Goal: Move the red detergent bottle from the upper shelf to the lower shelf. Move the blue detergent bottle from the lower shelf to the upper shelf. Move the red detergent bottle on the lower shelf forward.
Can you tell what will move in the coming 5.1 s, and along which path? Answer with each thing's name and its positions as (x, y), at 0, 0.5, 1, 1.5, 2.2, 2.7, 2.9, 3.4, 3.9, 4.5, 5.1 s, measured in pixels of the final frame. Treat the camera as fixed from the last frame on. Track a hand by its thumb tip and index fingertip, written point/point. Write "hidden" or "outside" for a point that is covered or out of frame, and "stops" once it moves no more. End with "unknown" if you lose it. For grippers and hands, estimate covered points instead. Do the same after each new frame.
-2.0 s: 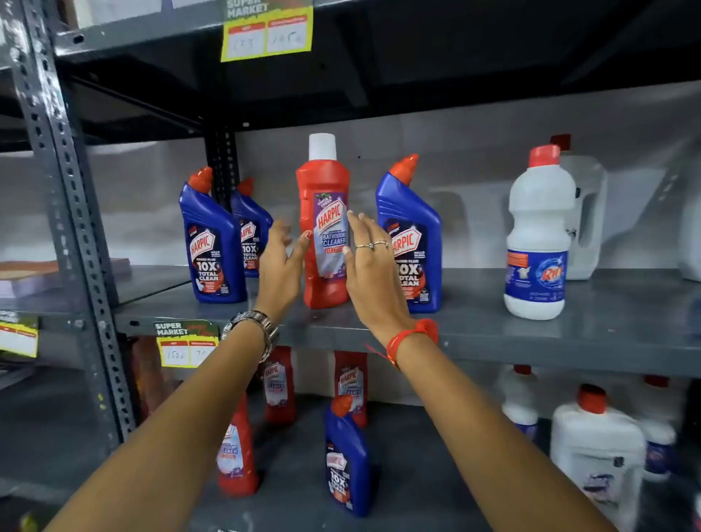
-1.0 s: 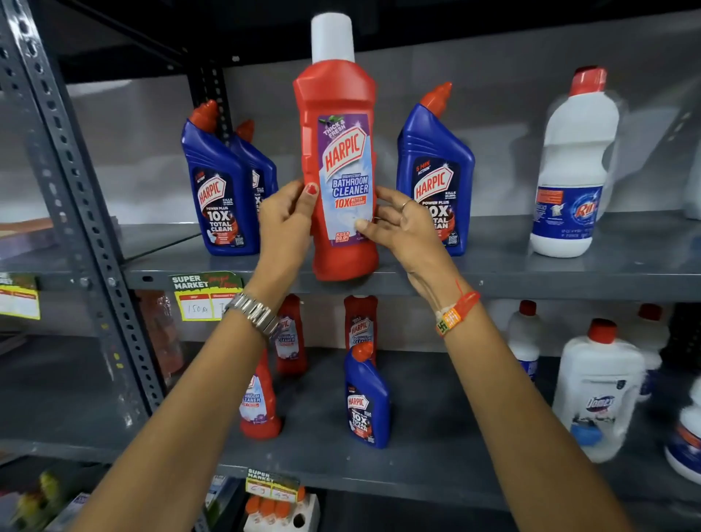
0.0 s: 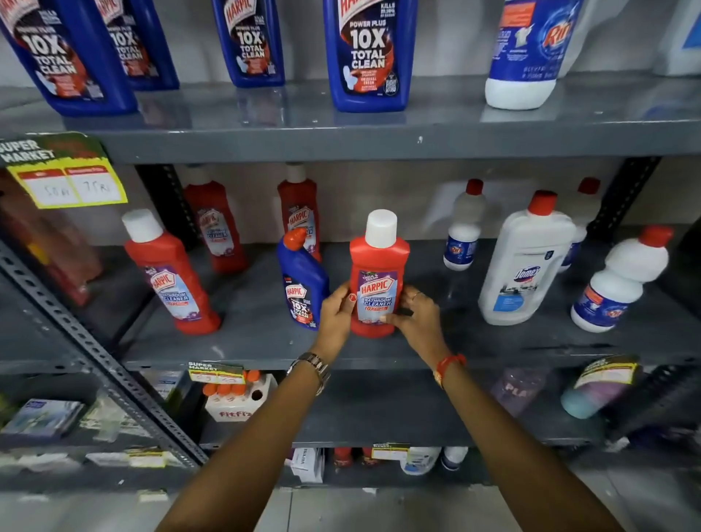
red Harpic bottle with white cap: (377, 280) (379, 274) (370, 282) (370, 282) (370, 282) (370, 282) (370, 282) (370, 282) (370, 282) (333, 279) (282, 279)
blue Harpic bottle with orange cap: (302, 281) (302, 281) (304, 281) (297, 295) (208, 106) outside outside (214, 32) stops
left hand: (354, 296)/(360, 285) (350, 296)/(349, 279) (276, 279)/(274, 269) (273, 292)/(285, 285) (133, 99)/(168, 88) outside outside (138, 7)/outside (333, 271)/(325, 256) (317, 285)/(322, 279) (261, 279)/(257, 262)
right hand: (379, 317)/(387, 291) (381, 310)/(396, 286) (312, 310)/(327, 292) (299, 325)/(314, 302) (241, 194)/(258, 134) (222, 38)/(230, 6) (230, 40)/(237, 16) (301, 46)/outside (414, 287)/(418, 264) (346, 306)/(352, 284) (297, 292)/(313, 264)

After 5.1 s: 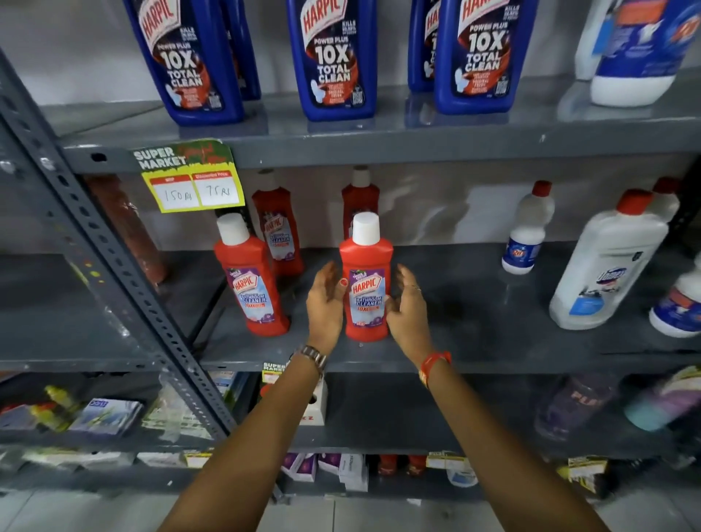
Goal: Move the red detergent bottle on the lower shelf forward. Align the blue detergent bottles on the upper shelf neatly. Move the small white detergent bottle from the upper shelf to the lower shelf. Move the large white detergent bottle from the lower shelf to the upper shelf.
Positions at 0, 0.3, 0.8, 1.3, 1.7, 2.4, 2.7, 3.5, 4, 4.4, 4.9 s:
blue Harpic bottle with orange cap: (333, 46) (333, 46) (329, 6) (323, 22) (323, 22) (323, 22) (323, 22) (323, 22) (323, 22) hidden hidden
small white Rin bottle with red cap: (644, 42) (644, 42) (644, 42) (644, 42) (644, 42) outside outside (559, 286) (584, 284) stops
large white Domex bottle with red cap: (606, 263) (606, 263) (606, 263) (606, 263) (606, 263) (606, 263) (606, 263) (606, 263) (606, 263) (608, 265) (637, 281)
left hand: (343, 282)/(336, 265) (318, 185)/(313, 159) (320, 58)/(304, 29) (321, 10)/outside outside outside outside (555, 295)/(522, 277) (528, 287)/(500, 269) (609, 271)/(586, 251) (624, 293)/(612, 276)
right hand: (379, 294)/(392, 267) (414, 195)/(410, 161) (355, 87)/(363, 61) (396, 64)/(420, 20) (687, 25)/outside (700, 70)/outside outside (515, 332)/(525, 304) (561, 314)/(566, 293) (628, 283)/(641, 264) (678, 300)/(676, 284)

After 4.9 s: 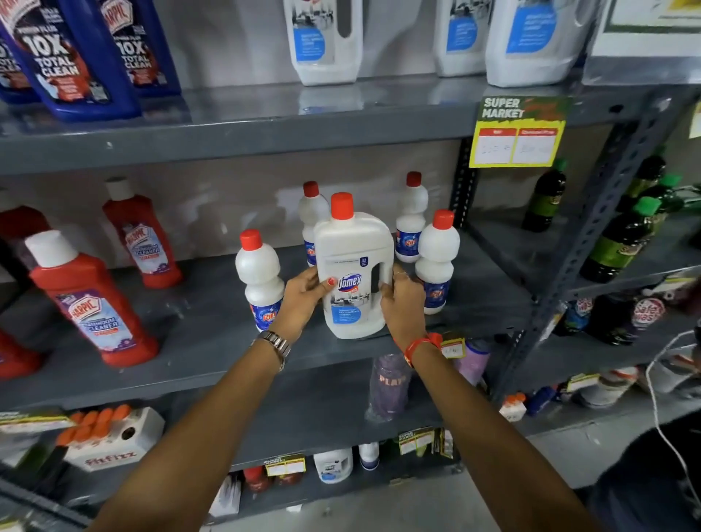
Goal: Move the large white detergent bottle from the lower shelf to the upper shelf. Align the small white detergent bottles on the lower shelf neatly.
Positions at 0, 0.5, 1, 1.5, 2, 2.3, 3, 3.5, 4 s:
small white Rin bottle with red cap: (262, 283) (262, 283) (262, 283) (262, 283) (262, 283) (262, 283) (264, 283) (318, 277) (338, 276)
large white Domex bottle with red cap: (354, 270) (402, 164) outside outside (357, 70) stops
left hand: (333, 282)/(334, 267) (366, 185)/(367, 167) outside outside outside (225, 168)/(230, 154) (272, 288)/(258, 276) (323, 282)/(310, 269) (345, 281)/(328, 262)
right hand: (386, 283)/(389, 268) (455, 189)/(478, 157) outside outside (418, 18)/outside (344, 207)/(341, 181) (260, 327)/(278, 311) (314, 321)/(329, 303) (337, 321)/(352, 298)

